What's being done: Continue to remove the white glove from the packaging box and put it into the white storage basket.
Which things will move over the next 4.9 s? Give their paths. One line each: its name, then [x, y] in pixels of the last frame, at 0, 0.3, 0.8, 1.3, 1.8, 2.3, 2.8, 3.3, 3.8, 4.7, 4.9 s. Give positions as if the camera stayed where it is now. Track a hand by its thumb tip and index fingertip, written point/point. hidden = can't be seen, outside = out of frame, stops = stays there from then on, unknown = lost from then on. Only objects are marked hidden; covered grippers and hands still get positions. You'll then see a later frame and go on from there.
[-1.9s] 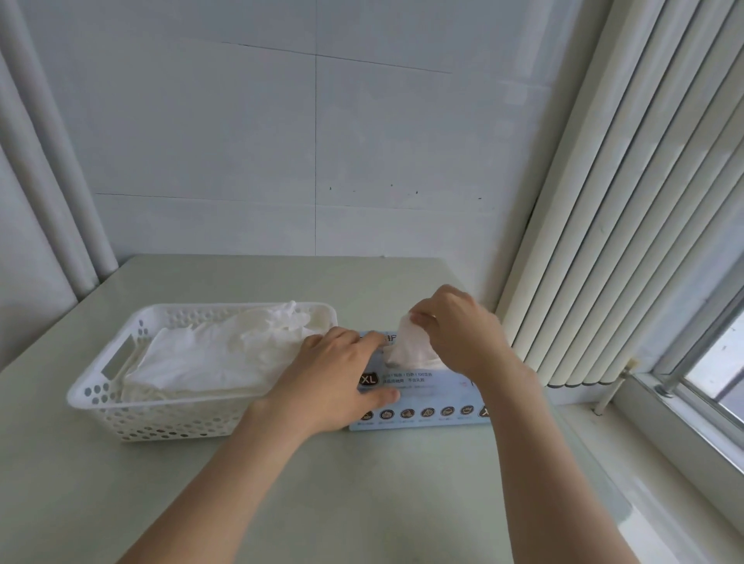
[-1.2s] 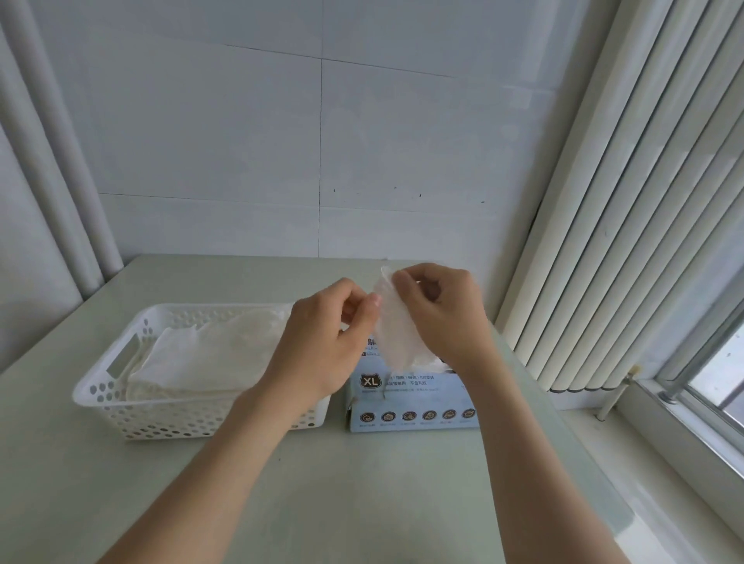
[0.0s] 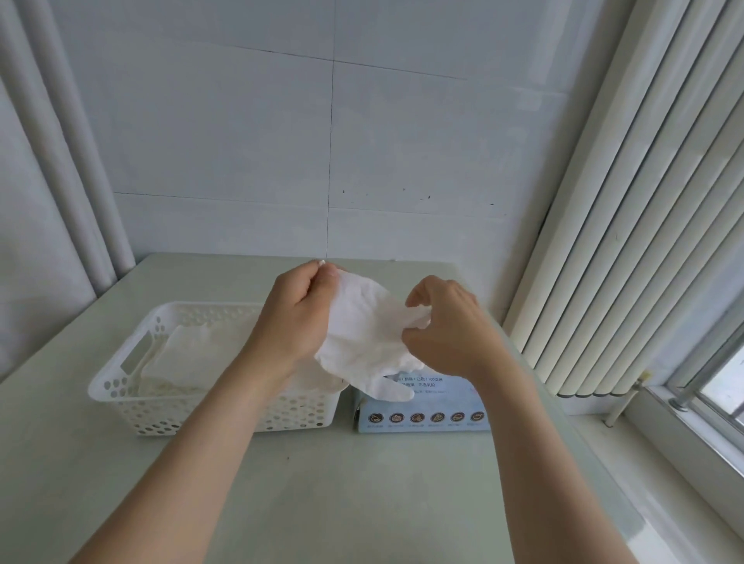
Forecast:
white disposable glove: [365, 331] [365, 345] [336, 326] [252, 343] [264, 351] [298, 347] [236, 350] stops
white disposable glove: hidden hidden hidden [416, 361] [416, 361] [416, 361] [416, 361] [429, 354] [430, 324] [380, 344] [368, 355]
left hand: [329, 263]/[332, 301] [358, 271]/[365, 299] [289, 246]/[295, 274] [188, 292]/[182, 311] [263, 332]/[280, 319] [266, 335]/[278, 324] [380, 337]/[394, 330] [412, 382]/[402, 359] [401, 375]/[387, 375] [355, 279]/[363, 299] [367, 284]/[375, 303]
right hand: [416, 329]/[408, 307] [381, 316]/[361, 291] [375, 311]/[372, 313] [298, 310]/[304, 301] [298, 374]/[283, 364] [364, 320]/[330, 316] [436, 349]/[420, 334] [436, 326]/[428, 333] [449, 259]/[447, 270] [397, 310]/[406, 332] [387, 329]/[369, 303]

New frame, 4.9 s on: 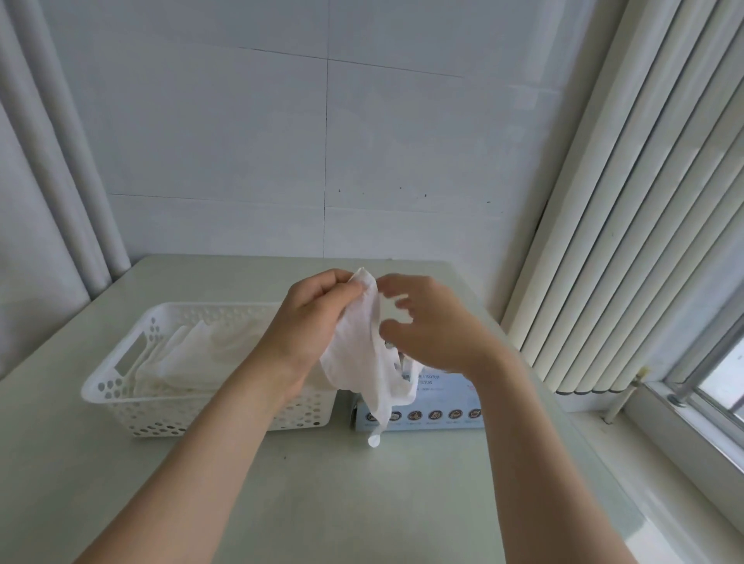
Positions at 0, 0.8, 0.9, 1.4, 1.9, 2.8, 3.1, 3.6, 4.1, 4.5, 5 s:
white disposable glove: [363, 351] [350, 345] [341, 332] [282, 326] [248, 347] [270, 348] [292, 352] [237, 351] stops
white disposable glove: hidden hidden hidden hidden hidden hidden hidden [410, 358] [427, 352] [425, 313] [412, 298]
left hand: [362, 281]/[371, 300] [320, 257]/[330, 272] [305, 254]/[318, 270] [236, 264]/[242, 277] [189, 306]/[152, 302] [267, 365]/[283, 324] [284, 334]/[280, 305] [396, 357]/[393, 340] [415, 392]/[405, 359] [411, 380]/[401, 362] [380, 302]/[377, 312]
right hand: [383, 326]/[365, 300] [376, 334]/[379, 345] [378, 326]/[377, 339] [323, 289]/[330, 307] [301, 311]/[299, 288] [296, 379]/[308, 369] [343, 319]/[320, 319] [408, 366]/[426, 346] [431, 326]/[421, 330] [449, 262]/[441, 266] [452, 250]/[441, 259]

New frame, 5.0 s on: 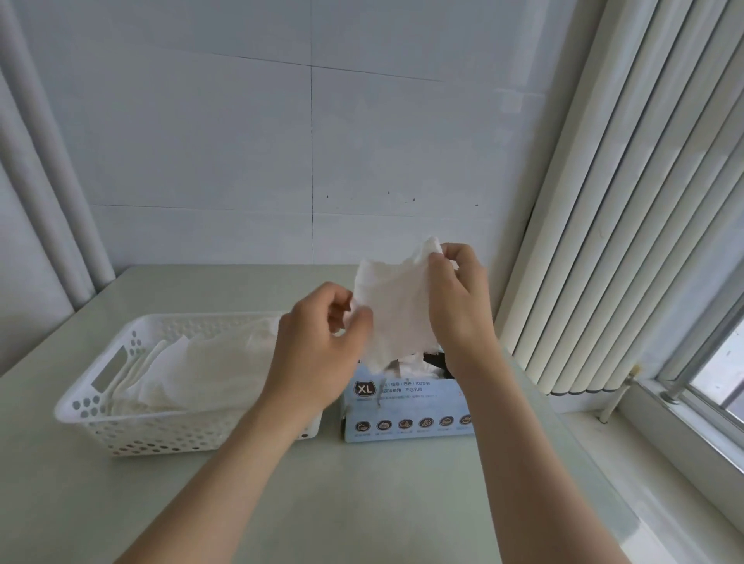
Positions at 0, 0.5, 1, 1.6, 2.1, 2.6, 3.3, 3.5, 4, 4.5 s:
white disposable glove: [398, 305] [341, 372] [341, 374] [241, 344] [210, 359] [213, 373] [235, 372] [192, 375] stops
left hand: [366, 309]/[362, 320] [352, 290]/[353, 321] [327, 272]/[333, 291] [232, 258]/[239, 278] [143, 311]/[135, 316] [249, 364]/[258, 326] [264, 331]/[262, 322] [291, 299]/[302, 307] [392, 392]/[377, 373] [392, 392]/[378, 366]
right hand: [438, 254]/[427, 264] [376, 318]/[362, 298] [347, 313]/[358, 340] [303, 284]/[308, 300] [257, 304]/[277, 294] [293, 361]/[272, 344] [287, 345]/[288, 324] [378, 322]/[374, 327] [390, 377]/[442, 381] [423, 345]/[439, 376]

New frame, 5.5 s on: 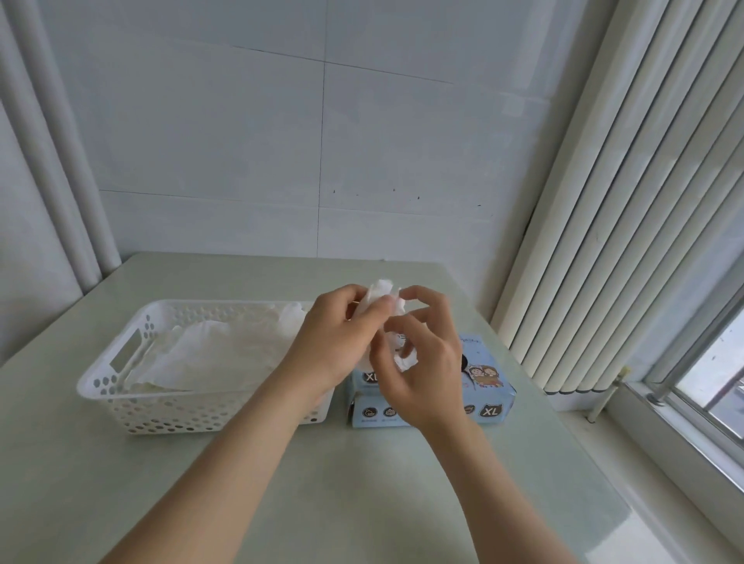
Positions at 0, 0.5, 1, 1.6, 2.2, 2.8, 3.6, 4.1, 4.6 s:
white disposable glove: [382, 314] [380, 340] [369, 344] [328, 359] [271, 310] [211, 341] [255, 345] [226, 349] [226, 349]
left hand: [390, 293]/[393, 310] [353, 278]/[353, 317] [346, 266]/[328, 311] [352, 269]/[374, 298] [255, 232]/[235, 275] [167, 298]/[151, 306] [262, 337]/[268, 293] [393, 395]/[387, 347] [395, 401]/[386, 362]
right hand: [376, 330]/[376, 331] [399, 335]/[410, 350] [413, 316]/[395, 289] [376, 339]/[379, 314] [336, 278]/[332, 290] [282, 311]/[297, 281] [331, 352]/[303, 348] [407, 362]/[431, 365] [422, 372]/[413, 381]

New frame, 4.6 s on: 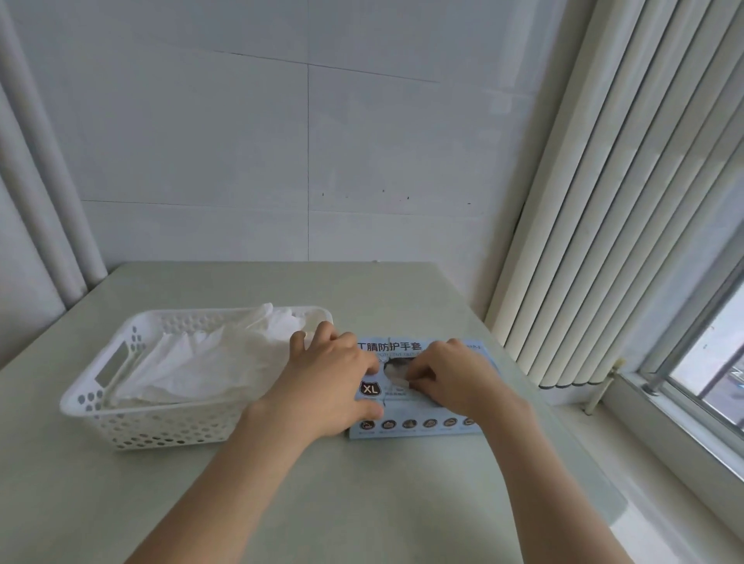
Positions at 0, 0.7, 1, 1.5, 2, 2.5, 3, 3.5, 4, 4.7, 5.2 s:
white disposable glove: [398, 373] [420, 335] [435, 326] [393, 331] [366, 338] [361, 371] [357, 352] [261, 327] [230, 356] [266, 358] [274, 354]
left hand: [388, 404]/[379, 365] [386, 399]/[386, 361] [398, 378]/[382, 351] [385, 320]/[386, 325] [329, 282]/[343, 291] [349, 295]/[344, 319] [321, 263]/[311, 294] [199, 257]/[202, 279] [179, 317]/[166, 302] [270, 379]/[281, 352] [273, 334]/[266, 330]
right hand: [416, 374]/[407, 382] [457, 305]/[444, 314] [475, 294]/[464, 324] [413, 299]/[410, 316] [390, 325]/[408, 326] [382, 322]/[369, 337] [389, 313]/[375, 320] [287, 276]/[299, 278] [259, 306]/[274, 303] [298, 344]/[276, 345] [298, 350]/[303, 366]

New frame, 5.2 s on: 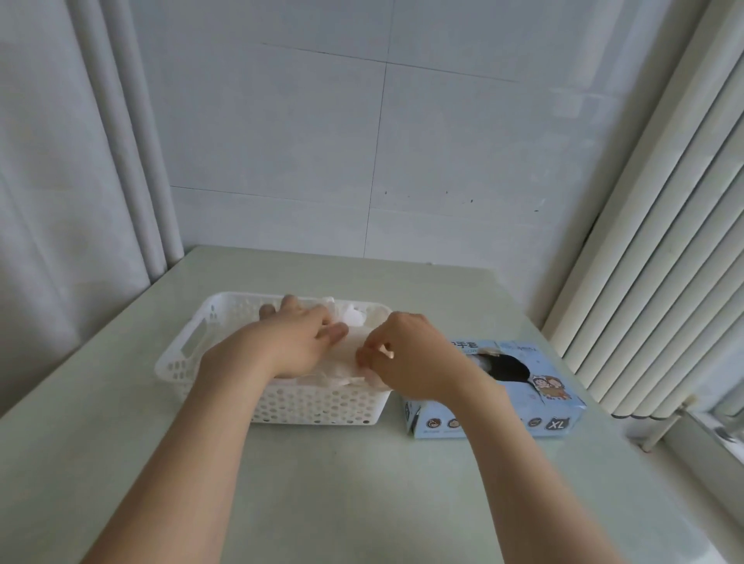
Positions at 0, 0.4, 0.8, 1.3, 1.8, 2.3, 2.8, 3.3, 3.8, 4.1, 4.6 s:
white disposable glove: [341, 347] [288, 350] stops
white disposable glove: hidden hidden [482, 374] [476, 373] [485, 365] [511, 367] [476, 398] [456, 349] [437, 369] [435, 355] [429, 369]
left hand: [343, 327]/[333, 322] [438, 343]/[432, 341] [484, 426]/[463, 386] [476, 442]/[458, 389] [471, 434]/[463, 389] [489, 410]/[465, 373] [443, 371]/[449, 397] [423, 340]/[414, 363] [398, 340]/[384, 338] [435, 341]/[402, 336] [415, 303]/[397, 318]
right hand: [366, 346]/[368, 362] [510, 352]/[493, 350] [493, 384]/[521, 412] [498, 377]/[504, 398] [513, 345]/[503, 343] [564, 315]/[546, 343] [463, 378]/[472, 335] [507, 387]/[505, 343] [491, 397]/[475, 337] [455, 389]/[456, 355] [458, 363]/[446, 347]

